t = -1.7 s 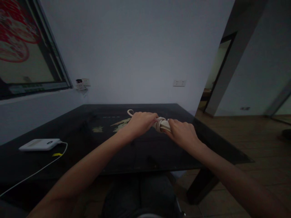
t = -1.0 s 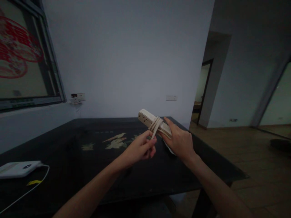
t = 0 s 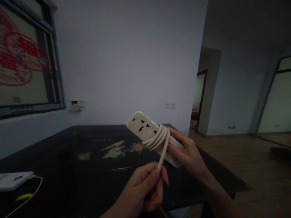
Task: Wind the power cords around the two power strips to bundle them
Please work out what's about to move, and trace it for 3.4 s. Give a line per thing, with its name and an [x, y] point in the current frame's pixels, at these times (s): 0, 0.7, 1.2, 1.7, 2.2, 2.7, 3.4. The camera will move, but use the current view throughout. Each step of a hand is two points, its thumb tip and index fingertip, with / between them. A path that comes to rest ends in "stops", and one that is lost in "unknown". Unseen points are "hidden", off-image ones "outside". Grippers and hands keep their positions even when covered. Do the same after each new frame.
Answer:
cream power strip with cord: [157, 138] [147, 157] [144, 166] [140, 167] [139, 168] [142, 170] [140, 180]
left hand: [160, 168]/[165, 184] [149, 188]/[156, 199] [142, 190]/[148, 204] [137, 190]/[141, 204] [136, 193]/[141, 206] [131, 200]/[137, 216] [126, 204]/[134, 216]
right hand: [165, 144]/[161, 129] [155, 160]/[151, 150] [152, 168]/[146, 157] [148, 170]/[151, 159] [149, 171]/[148, 161] [151, 172]/[150, 163] [151, 183]/[147, 172]

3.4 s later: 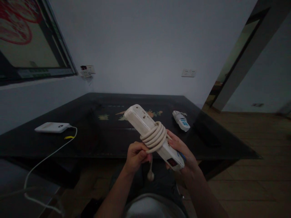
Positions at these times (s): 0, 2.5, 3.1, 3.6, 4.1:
cream power strip with cord: [155, 137] [166, 209] [153, 186] [155, 144] [164, 136]
left hand: [142, 152]/[149, 160] [152, 191]/[144, 189] [156, 146]/[153, 145] [157, 137]/[152, 137] [156, 147]/[158, 151]

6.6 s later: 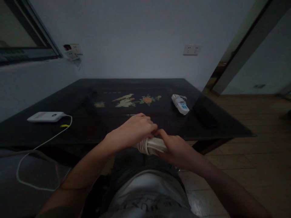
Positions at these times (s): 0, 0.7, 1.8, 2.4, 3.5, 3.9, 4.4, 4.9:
cream power strip with cord: [145, 144] [148, 130] [131, 128] [139, 131] [136, 130] [137, 130] [137, 130] [146, 132]
left hand: [153, 134]/[152, 134] [155, 145]/[160, 135] [135, 131]/[127, 121] [141, 132]/[136, 124] [139, 132]/[132, 124] [143, 135]/[133, 125] [142, 134]/[133, 126] [138, 133]/[122, 121]
right hand: [159, 152]/[155, 139] [159, 141]/[152, 127] [145, 139]/[147, 124] [159, 125]/[153, 125] [146, 143]/[146, 134] [150, 141]/[151, 132] [150, 141]/[152, 129] [155, 139]/[159, 122]

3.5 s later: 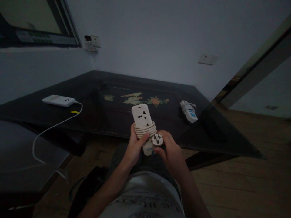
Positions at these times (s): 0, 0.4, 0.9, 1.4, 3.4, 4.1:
cream power strip with cord: [145, 129] [146, 129] [146, 130] [155, 133] [180, 116] [181, 116]
left hand: [149, 132]/[141, 123] [152, 136]/[142, 123] [151, 134]/[142, 125] [147, 133]/[133, 117] [180, 115]/[172, 109] [176, 114]/[174, 110]
right hand: [154, 144]/[155, 135] [158, 143]/[159, 134] [158, 142]/[160, 131] [163, 141]/[168, 126] [176, 129]/[187, 119] [183, 122]/[184, 114]

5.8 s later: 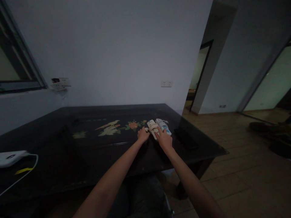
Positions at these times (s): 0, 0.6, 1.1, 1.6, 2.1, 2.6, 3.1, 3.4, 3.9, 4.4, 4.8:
left hand: [150, 132]/[147, 128] [150, 136]/[151, 129] [149, 136]/[149, 129] [135, 134]/[137, 129] [132, 144]/[139, 147] unknown
right hand: [156, 132]/[158, 127] [155, 139]/[157, 132] [154, 138]/[157, 131] [134, 138]/[133, 130] [117, 158]/[112, 156] [121, 159]/[120, 166] [120, 159]/[121, 167] stops

